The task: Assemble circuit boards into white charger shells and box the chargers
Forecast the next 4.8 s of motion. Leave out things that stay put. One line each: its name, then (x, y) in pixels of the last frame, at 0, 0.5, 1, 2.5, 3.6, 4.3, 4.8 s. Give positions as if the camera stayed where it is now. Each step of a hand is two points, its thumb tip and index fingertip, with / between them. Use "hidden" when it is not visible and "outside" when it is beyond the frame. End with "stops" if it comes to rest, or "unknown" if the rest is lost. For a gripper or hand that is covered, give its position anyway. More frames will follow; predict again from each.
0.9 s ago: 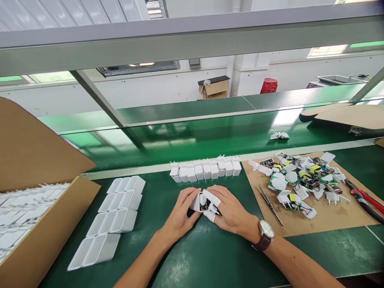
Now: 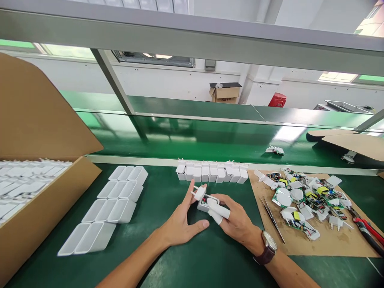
white charger shell: (205, 205) (207, 206) (208, 207) (209, 207) (185, 197) (175, 174) (175, 174)
circuit board with white plug cap: (202, 198) (203, 205) (204, 206) (208, 205) (185, 193) hidden hidden
circuit board with white plug cap: (275, 150) (275, 150) (275, 150) (275, 150) (275, 150) (275, 150) (240, 152)
left hand: (207, 221)/(192, 180) (202, 209)/(196, 183) (200, 209)/(200, 195) (207, 213)/(205, 201) (190, 202)/(185, 186) (197, 154)/(191, 141) (217, 150)/(213, 147)
right hand: (216, 212)/(208, 203) (212, 214)/(205, 204) (210, 218)/(207, 204) (208, 219)/(211, 190) (205, 228)/(207, 192) (205, 228)/(199, 212) (199, 228)/(203, 217)

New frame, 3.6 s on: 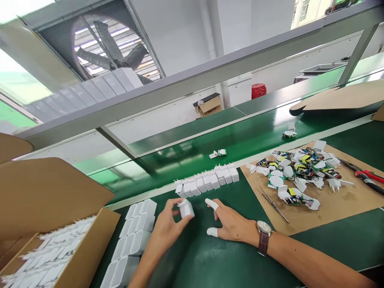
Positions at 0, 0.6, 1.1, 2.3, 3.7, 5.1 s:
white charger shell: (187, 210) (175, 194) stops
circuit board with white plug cap: (218, 154) (218, 154) (215, 156) (202, 229) stops
row of three white shells: (119, 274) (119, 274) (119, 274) (119, 274) (148, 205) (143, 206)
row of four white shells: (130, 246) (130, 246) (130, 246) (130, 246) (130, 246) (122, 248)
left hand: (189, 213)/(183, 201) (184, 171)/(178, 162) (207, 160)/(204, 159) (122, 235)/(121, 225) (158, 204)/(150, 206) (110, 234)/(108, 234)
right hand: (211, 233)/(205, 200) (211, 233)/(204, 220) (209, 235)/(210, 224) (211, 212)/(208, 202) (216, 228)/(202, 218) (214, 228)/(204, 220)

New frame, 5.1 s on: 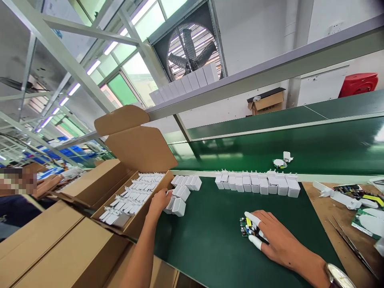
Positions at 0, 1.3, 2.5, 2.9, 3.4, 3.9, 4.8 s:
circuit board with white plug cap: (248, 226) (248, 227) (254, 216) (253, 215) (256, 216) (255, 213) (248, 210)
white charger shell: hidden hidden (239, 222) (239, 222) (239, 222) (239, 222) (238, 209)
circuit board with white plug cap: (283, 161) (283, 161) (261, 162) (349, 159) outside hidden hidden
row of four white shells: (175, 205) (194, 193) hidden hidden hidden hidden hidden
left hand: (170, 191)/(168, 191) (200, 194)/(194, 187) (246, 169)/(243, 165) (300, 169)/(289, 163) (337, 202)/(327, 196) (243, 242)/(245, 206) (240, 215)/(242, 195)
right hand: (256, 234)/(244, 220) (256, 236)/(244, 221) (261, 231)/(257, 215) (260, 230)/(260, 217) (261, 227)/(260, 212) (264, 225)/(255, 202) (259, 225)/(251, 201)

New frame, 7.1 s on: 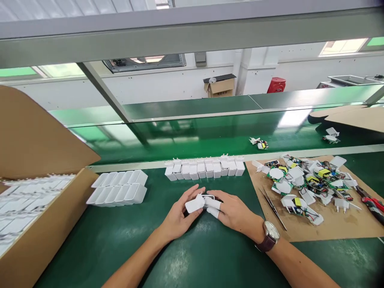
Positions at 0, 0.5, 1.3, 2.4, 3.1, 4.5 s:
circuit board with white plug cap: (200, 203) (199, 200) (200, 202) (203, 200) (201, 209) (152, 180)
white charger shell: (205, 202) (204, 203) (204, 202) (205, 207) (206, 211) (155, 182)
left hand: (200, 208)/(199, 185) (200, 212)/(187, 182) (194, 207)/(193, 195) (203, 215)/(198, 192) (195, 217)/(195, 211) (160, 184)/(150, 167)
right hand: (212, 210)/(203, 202) (210, 208)/(201, 204) (211, 207)/(207, 188) (207, 198)/(200, 199) (201, 231)/(200, 191) (202, 229)/(199, 195)

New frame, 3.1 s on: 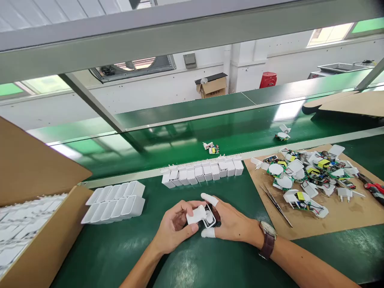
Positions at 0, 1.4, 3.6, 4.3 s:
circuit board with white plug cap: (202, 215) (147, 191) hidden hidden
white charger shell: (208, 217) (152, 192) hidden (163, 186)
circuit board with white plug cap: (211, 148) (211, 148) (369, 138) hidden
left hand: (196, 225)/(195, 219) (156, 194)/(145, 177) (289, 150)/(281, 143) (176, 179)/(176, 151)
right hand: (204, 238)/(200, 196) (205, 236)/(199, 201) (201, 226)/(197, 221) (211, 228)/(202, 222)

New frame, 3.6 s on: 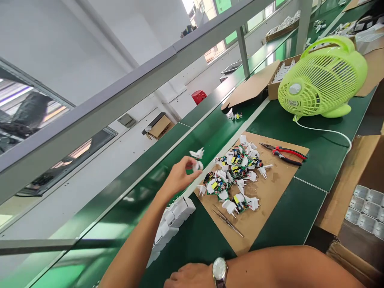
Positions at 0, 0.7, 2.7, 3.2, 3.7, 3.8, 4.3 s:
bunch of white chargers: (170, 225) (170, 225) (170, 225) (170, 225) (170, 225) (170, 225) (162, 236)
left hand: (201, 171)/(196, 166) (119, 280)/(113, 242) unknown

